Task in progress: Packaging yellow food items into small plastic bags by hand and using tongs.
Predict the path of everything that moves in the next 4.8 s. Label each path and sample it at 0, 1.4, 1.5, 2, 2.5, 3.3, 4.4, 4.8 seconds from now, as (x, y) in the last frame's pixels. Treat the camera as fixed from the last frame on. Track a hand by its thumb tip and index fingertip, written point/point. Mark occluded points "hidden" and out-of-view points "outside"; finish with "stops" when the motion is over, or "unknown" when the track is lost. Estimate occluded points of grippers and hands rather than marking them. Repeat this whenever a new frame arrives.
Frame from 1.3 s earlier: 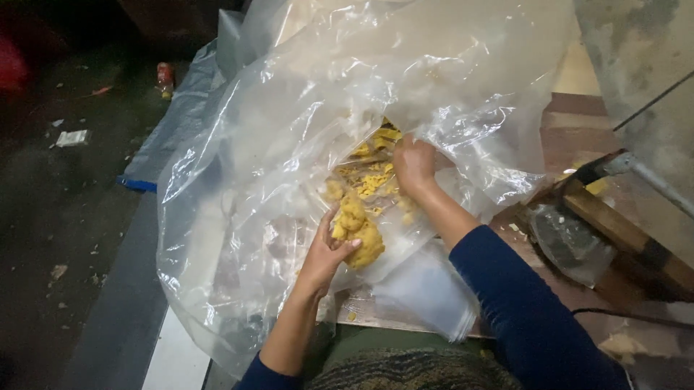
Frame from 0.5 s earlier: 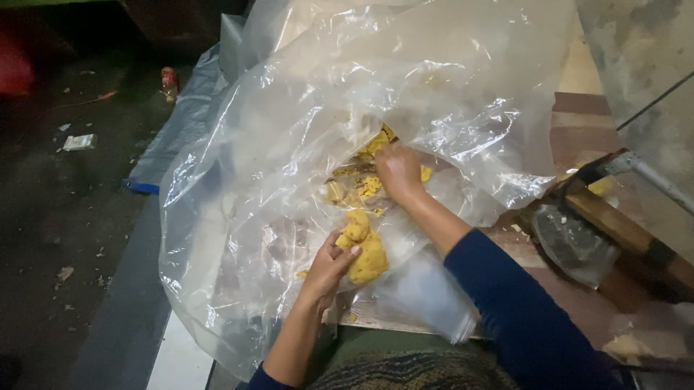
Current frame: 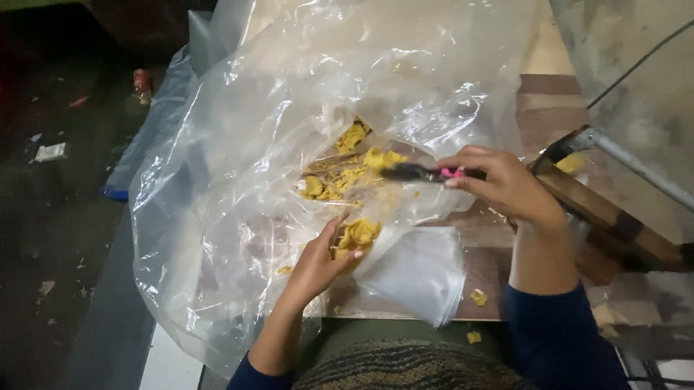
metal tongs with pink band: (434, 173) (346, 170) (341, 176) (317, 169) (325, 177) (324, 183) (407, 184) (474, 211)
small clear bag of yellow chips: (361, 227) (355, 280) (356, 282) (355, 283) (355, 283) (352, 281) (358, 222) (373, 223)
left hand: (363, 257)/(347, 210) (348, 301)/(351, 255) (349, 300)/(353, 255) (348, 302)/(350, 257) (348, 305)/(350, 260) (346, 301)/(347, 257) (355, 248)/(337, 206) (369, 241)/(352, 201)
right hand: (448, 186)/(436, 168) (366, 180)/(362, 177) (362, 179)/(356, 178) (334, 167)/(331, 166) (345, 178)/(340, 176) (343, 188)/(338, 182) (420, 197)/(408, 174) (486, 235)/(479, 199)

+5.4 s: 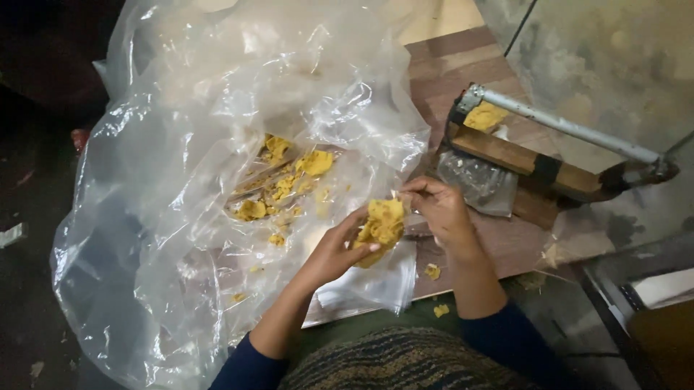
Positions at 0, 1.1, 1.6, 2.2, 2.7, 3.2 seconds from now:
small clear bag of yellow chips: (380, 227) (482, 198) (502, 172) (491, 173) (391, 177) (367, 213)
left hand: (379, 250)/(372, 203) (458, 177)/(467, 172) (500, 118)/(498, 120) (479, 142)/(478, 141) (346, 152)/(350, 155) (381, 221)/(359, 182)
right hand: (405, 195)/(401, 188) (527, 191)/(530, 188) (576, 148)/(570, 151) (554, 157)/(578, 152) (417, 192)/(441, 160) (378, 241)/(391, 192)

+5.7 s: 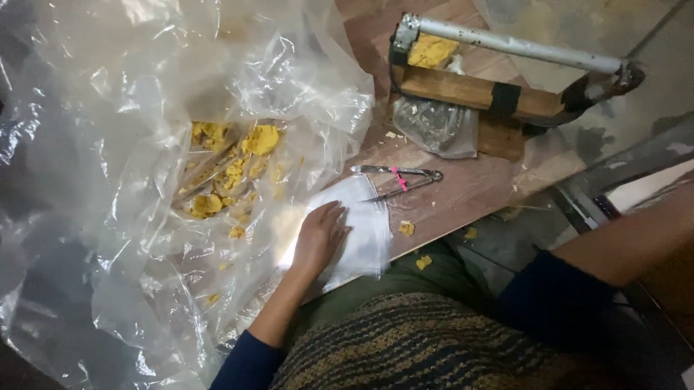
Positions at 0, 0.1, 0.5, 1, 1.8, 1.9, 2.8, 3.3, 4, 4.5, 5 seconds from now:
metal tongs with pink band: (398, 179) (398, 179) (398, 179) (398, 179) (398, 179) (398, 179) (351, 179) (276, 139) (300, 190) (276, 193) (250, 204)
small clear plastic bag: (358, 230) (358, 230) (349, 226) (340, 212) (301, 249) (299, 240) (207, 259) (223, 229) (274, 207) (255, 210) (242, 211)
flat yellow chip: (261, 139) (261, 139) (261, 139) (261, 139) (261, 139) (261, 139) (261, 139) (257, 140) (273, 193) (256, 199) (241, 204)
left hand: (348, 228)/(344, 210) (357, 231)/(346, 204) (342, 214)/(342, 214) (324, 225)/(325, 218) (296, 236)/(287, 245) (318, 250)/(296, 229) (181, 269)/(177, 248) (194, 228)/(193, 204) (261, 200)/(252, 171) (232, 201)/(222, 174) (231, 220)/(211, 198)

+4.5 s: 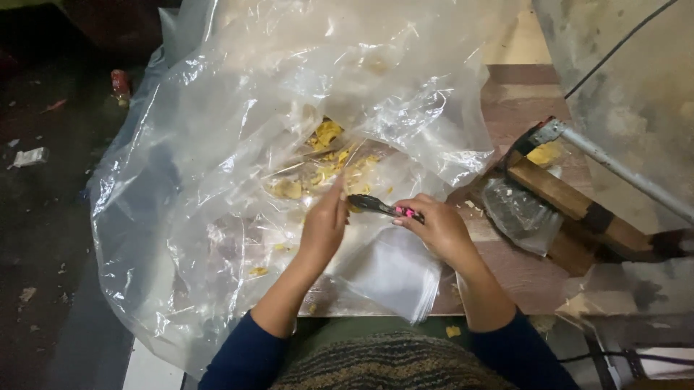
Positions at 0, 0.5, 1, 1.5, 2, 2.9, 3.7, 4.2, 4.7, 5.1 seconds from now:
metal tongs with pink band: (388, 209) (360, 209) (380, 180) (354, 132) (332, 92) (332, 150) (413, 165) (377, 114) (351, 120) (350, 138)
small clear plastic bag: (356, 214) (337, 210) (315, 202) (313, 209) (304, 210) (295, 198) (345, 175) (328, 169) (312, 183) (310, 182)
flat yellow chip: (351, 205) (333, 203) (315, 206) (312, 213) (303, 213) (296, 206) hidden hidden hidden hidden
curled yellow chip: hidden hidden hidden (305, 121) (305, 121) (296, 149) (366, 155) (329, 124) (307, 151) (292, 167)
left hand: (343, 198)/(342, 173) (323, 213)/(317, 187) (297, 214)/(290, 192) (296, 221)/(286, 198) (282, 217)/(276, 195) (278, 212)/(265, 190) (334, 176)/(336, 141) (317, 141)/(322, 120) (286, 150)/(296, 132) (278, 165)/(293, 148)
right hand: (400, 221)/(395, 205) (373, 223)/(367, 212) (387, 192)/(386, 172) (319, 93)/(325, 97) (331, 105)/(330, 98) (341, 156)/(345, 152) (419, 177)/(418, 157) (398, 115)/(397, 107) (377, 119)/(368, 102) (374, 148)/(363, 127)

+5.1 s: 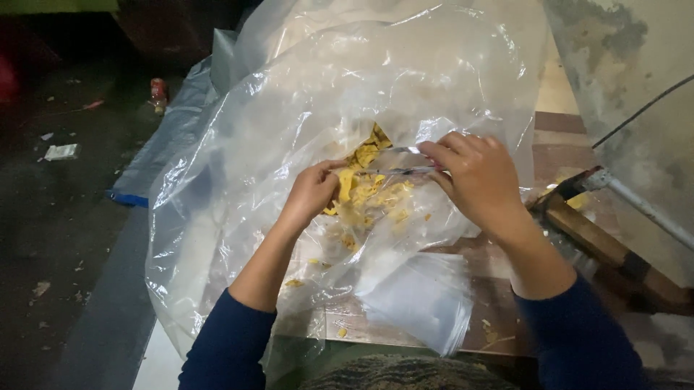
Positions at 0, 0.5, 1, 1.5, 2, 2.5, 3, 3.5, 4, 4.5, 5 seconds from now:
metal tongs with pink band: (410, 161) (393, 195) (430, 172) (450, 201) (399, 218) (439, 192) (425, 211) (432, 220) (453, 236) (439, 189) (418, 186)
small clear plastic bag: (358, 200) (352, 207) (372, 205) (369, 209) (350, 198) (361, 207) (378, 224) (399, 209) (397, 239) (347, 249) (357, 271)
curled yellow chip: (345, 184) (341, 204) (378, 194) (380, 213) (374, 201) (397, 166) (398, 216) (413, 235) (425, 252) (354, 248) (358, 259)
left hand: (332, 180)/(345, 167) (332, 190)/(336, 186) (347, 180)/(357, 169) (353, 182)/(355, 182) (317, 176)/(329, 164) (337, 197)/(345, 187) (367, 208)/(373, 195) (383, 191)/(395, 181) (403, 255)/(384, 219) (356, 266)/(329, 236) (361, 291)/(352, 259)
right hand: (432, 173)/(425, 152) (408, 208)/(403, 186) (439, 197)/(438, 169) (456, 220)/(458, 196) (414, 229)/(406, 211) (446, 209)/(442, 188) (449, 224)/(448, 214) (475, 206)/(458, 215) (478, 244)/(472, 223) (444, 213)/(449, 178) (391, 154)/(374, 134)

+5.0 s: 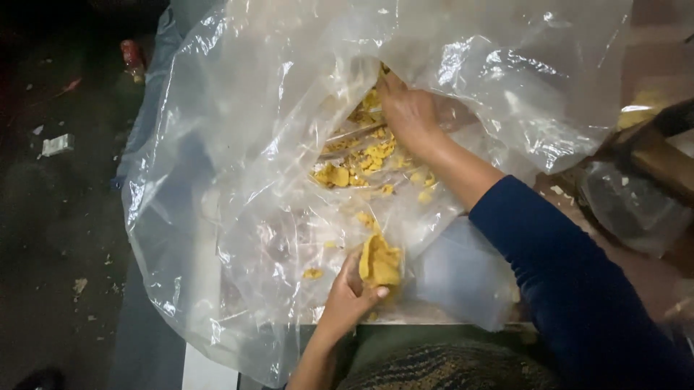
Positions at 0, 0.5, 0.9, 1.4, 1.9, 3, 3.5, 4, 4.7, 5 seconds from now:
metal tongs with pink band: (447, 145) (424, 141) (421, 120) (419, 92) (405, 103) (492, 221) (520, 208) (513, 200) (521, 201) (537, 177)
small clear plastic bag: (381, 260) (384, 258) (400, 269) (389, 270) (385, 268) (396, 259) (402, 251) (399, 250) (400, 224) (413, 221)
curled yellow chip: (380, 260) (383, 256) (402, 271) (386, 270) (380, 263) (397, 277) (401, 270) (397, 269) (397, 240) (413, 235)
speckled yellow chip: hidden (374, 145) (377, 123) (333, 161) stops
large yellow chip: hidden hidden hidden hidden hidden (413, 196) (434, 188) (451, 193) (467, 159) (501, 135)
left hand: (389, 289)/(373, 243) (387, 280)/(377, 242) (403, 291)/(389, 243) (392, 291)/(384, 245) (388, 287)/(379, 243) (401, 291)/(385, 243) (401, 282)/(388, 234) (401, 281)/(389, 233) (405, 255)/(382, 209) (416, 252)/(400, 204)
right hand: (407, 99)/(382, 75) (439, 150)/(434, 133) (432, 133)/(431, 100) (445, 108)/(437, 118) (416, 109)/(417, 113) (513, 238)/(504, 206) (574, 212)/(542, 184) (548, 205)/(515, 182) (558, 215)/(537, 175) (607, 178)/(575, 154)

